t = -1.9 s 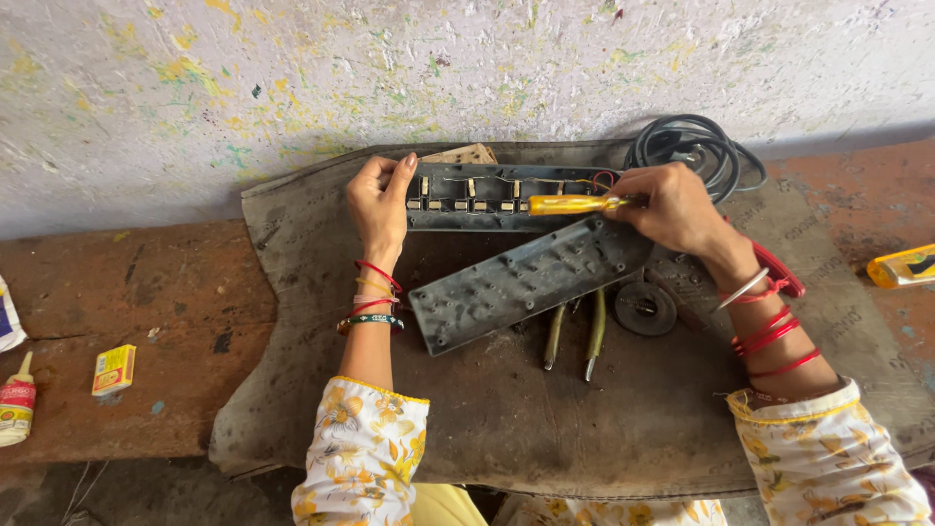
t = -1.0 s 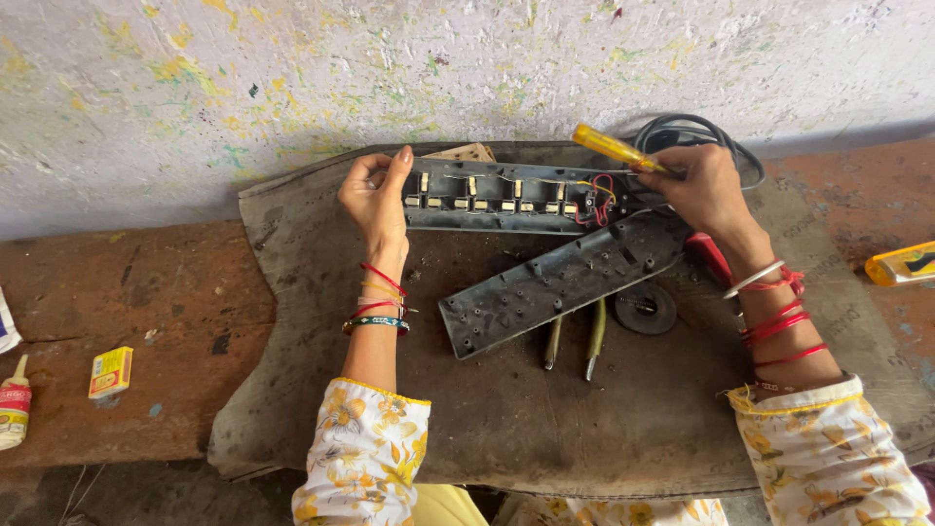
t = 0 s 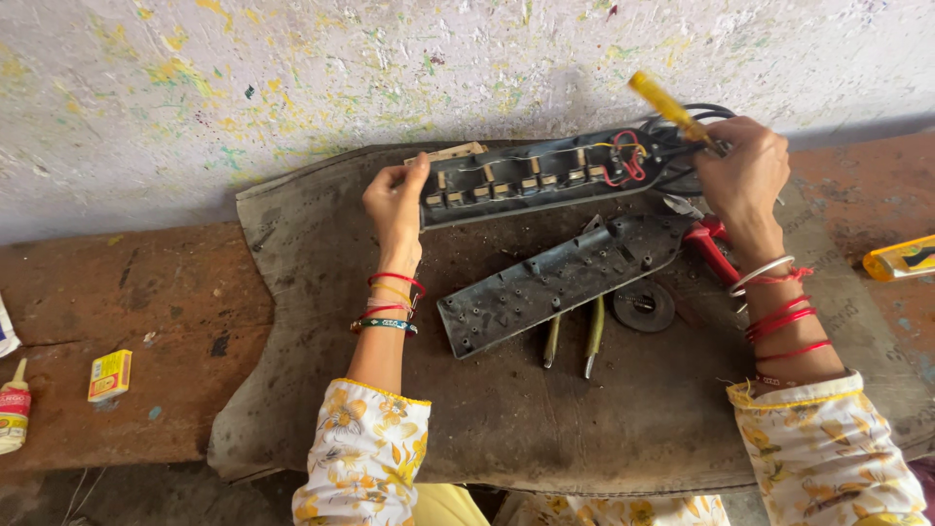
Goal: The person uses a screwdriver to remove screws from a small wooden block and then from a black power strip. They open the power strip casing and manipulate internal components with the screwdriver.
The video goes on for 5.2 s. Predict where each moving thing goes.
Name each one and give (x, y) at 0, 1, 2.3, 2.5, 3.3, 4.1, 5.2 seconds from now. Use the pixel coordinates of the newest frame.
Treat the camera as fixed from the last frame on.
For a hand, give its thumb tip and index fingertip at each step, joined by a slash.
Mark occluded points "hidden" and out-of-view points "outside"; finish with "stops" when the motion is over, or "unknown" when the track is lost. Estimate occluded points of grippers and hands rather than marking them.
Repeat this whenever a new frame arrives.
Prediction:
yellow-handled screwdriver: (684, 120) (774, 173) (560, 290) (548, 289) (553, 279) (556, 257) (555, 282)
black power strip body with contacts and cord: (541, 175) (563, 212) (559, 199) (559, 197) (558, 198) (551, 193) (559, 200)
left hand: (423, 162)/(421, 174) (469, 184)/(456, 210) (468, 181)/(448, 196) (469, 182)/(449, 197) (469, 184)/(448, 198) (448, 204)/(448, 191) (464, 208)/(455, 231)
right hand: (702, 149)/(699, 126) (712, 138)/(681, 141) (537, 278)/(542, 268) (528, 281)/(530, 267) (535, 275)/(542, 268) (541, 259)/(546, 245) (533, 272)/(542, 270)

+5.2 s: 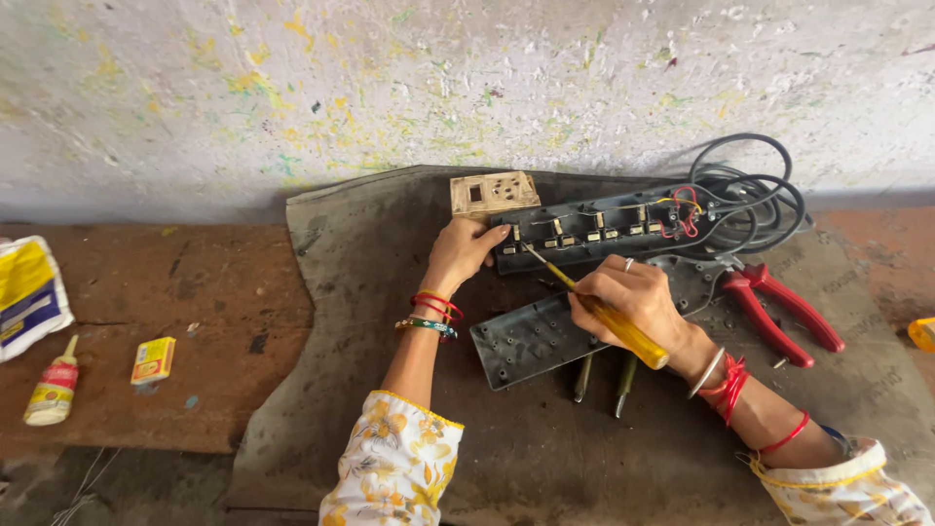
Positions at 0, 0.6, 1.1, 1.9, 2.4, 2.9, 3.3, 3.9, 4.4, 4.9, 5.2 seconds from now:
yellow-handled screwdriver: (596, 305) (579, 295) (574, 301) (561, 301) (592, 250) (625, 241) (635, 233) (628, 239) stops
left hand: (505, 228)/(493, 249) (510, 216)/(489, 254) (503, 214)/(487, 253) (500, 221)/(491, 244) (503, 246)/(494, 247) (486, 233)/(478, 234) (513, 227)/(513, 222) (502, 222)/(510, 225) (513, 236)/(504, 229) (513, 223)/(505, 222) (514, 223)/(506, 226)
right hand: (574, 295)/(584, 293) (566, 294)/(563, 284) (563, 304)/(559, 293) (555, 299)/(540, 281) (569, 255)/(568, 240) (597, 237)/(599, 231) (606, 222)/(611, 224) (603, 226)/(603, 232) stops

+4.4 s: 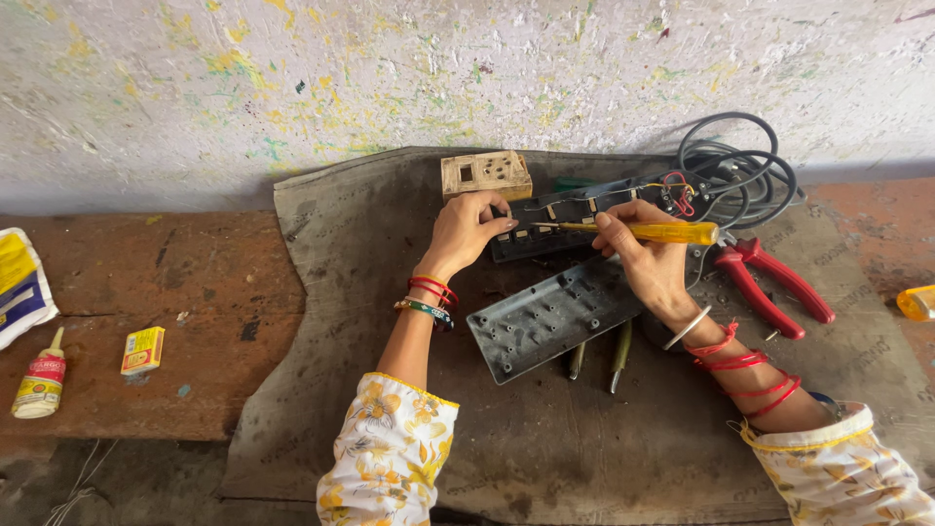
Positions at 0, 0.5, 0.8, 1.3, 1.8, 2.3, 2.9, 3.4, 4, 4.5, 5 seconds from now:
yellow-handled screwdriver: (628, 229) (627, 230) (626, 230) (628, 230) (630, 238) (617, 247) (608, 259) (617, 229) (620, 243) (593, 274) (585, 292)
left hand: (512, 224)/(503, 217) (513, 211)/(504, 210) (513, 210)/(504, 214) (508, 211)/(501, 232) (511, 243)/(508, 232) (501, 256)/(509, 228) (503, 258)/(508, 230) (503, 258)/(508, 230) (499, 254)/(497, 244) (497, 246)/(497, 246) (497, 247)/(495, 249)
right hand: (603, 218)/(603, 224) (602, 219)/(600, 224) (601, 219)/(601, 224) (603, 219)/(602, 223) (604, 228)/(603, 232) (595, 241)/(592, 241) (581, 256)/(585, 254) (602, 223)/(592, 226) (592, 239)/(592, 241) (567, 271)/(574, 265) (554, 292)/(564, 279)

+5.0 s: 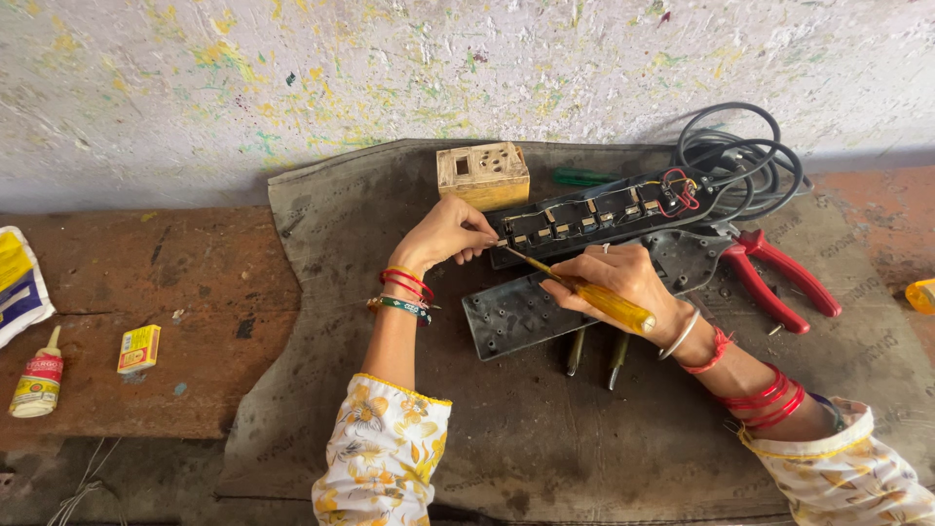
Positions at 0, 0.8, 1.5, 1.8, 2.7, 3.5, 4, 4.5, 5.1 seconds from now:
yellow-handled screwdriver: (580, 288) (605, 270) (731, 206) (700, 201) (657, 196) (680, 189) (673, 181) (669, 184) (641, 223)
black power strip body with contacts and cord: (595, 216) (603, 219) (598, 226) (598, 226) (598, 226) (598, 226) (596, 228) (588, 208) (592, 192)
dark gray power strip back cover: (579, 295) (579, 295) (539, 277) (468, 173) (507, 194) (493, 146) stops
left hand: (492, 241)/(491, 244) (504, 241)/(495, 240) (441, 237)/(447, 232) (361, 194)/(361, 182) (476, 262)/(468, 164) (470, 197)/(442, 129) (566, 280)/(551, 200) (519, 262)/(518, 176) (532, 238)/(510, 171)
right hand: (548, 287)/(559, 274) (578, 261)/(579, 246) (721, 176)/(710, 171) (676, 178)/(681, 158) (623, 185)/(628, 169) (649, 173)/(668, 141) (641, 177)/(634, 172) (630, 186)/(628, 181) (597, 213)/(604, 200)

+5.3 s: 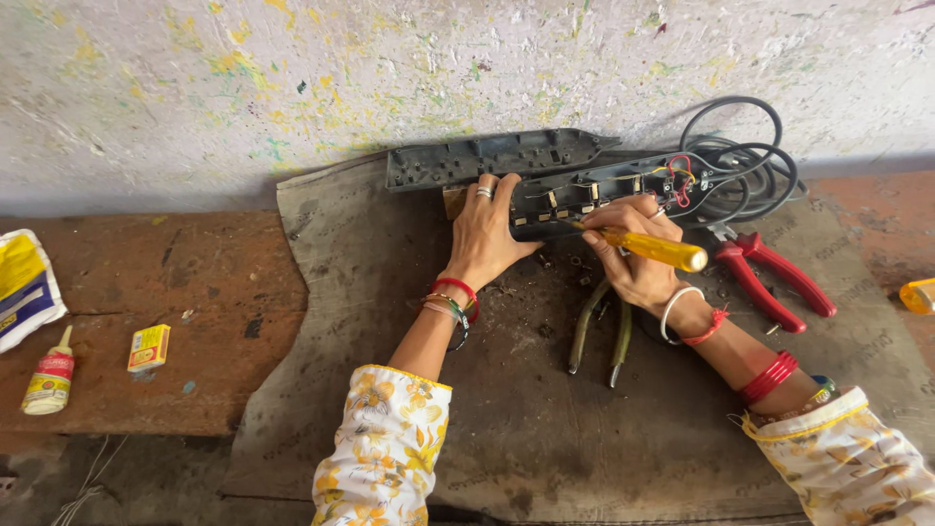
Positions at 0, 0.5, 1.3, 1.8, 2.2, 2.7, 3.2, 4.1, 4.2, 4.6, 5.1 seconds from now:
yellow-handled screwdriver: (628, 240) (623, 249) (586, 258) (583, 261) (584, 255) (614, 264) (638, 229) (657, 221) (647, 229) (641, 248) (619, 278)
right hand: (584, 229)/(592, 220) (580, 236)/(586, 220) (559, 232)/(557, 220) (555, 246)/(549, 232) (556, 246)/(554, 230) (577, 245)/(584, 235) (602, 205)/(606, 201) (608, 214)/(613, 204) (601, 219)/(612, 213) (600, 226)/(607, 223) (589, 250)/(586, 237)

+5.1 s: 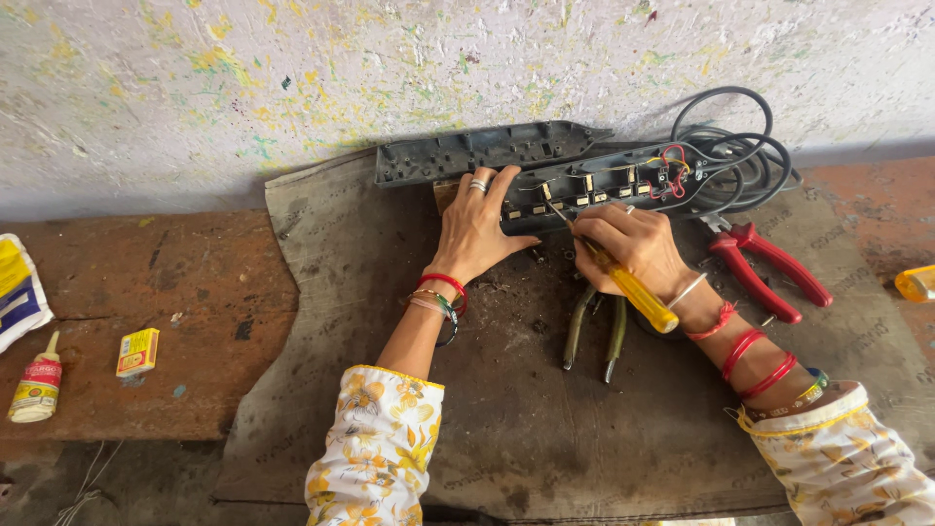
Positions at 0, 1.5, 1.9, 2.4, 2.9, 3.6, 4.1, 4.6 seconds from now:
yellow-handled screwdriver: (614, 270) (600, 284) (576, 295) (596, 249) (589, 248) (632, 180) (694, 180) (586, 231)
right hand: (583, 243)/(580, 230) (580, 257)/(586, 253) (570, 261)/(573, 262) (565, 236)/(569, 219) (562, 234)/(565, 221) (583, 197)/(583, 191) (668, 164)/(658, 164) (567, 211)/(569, 189)

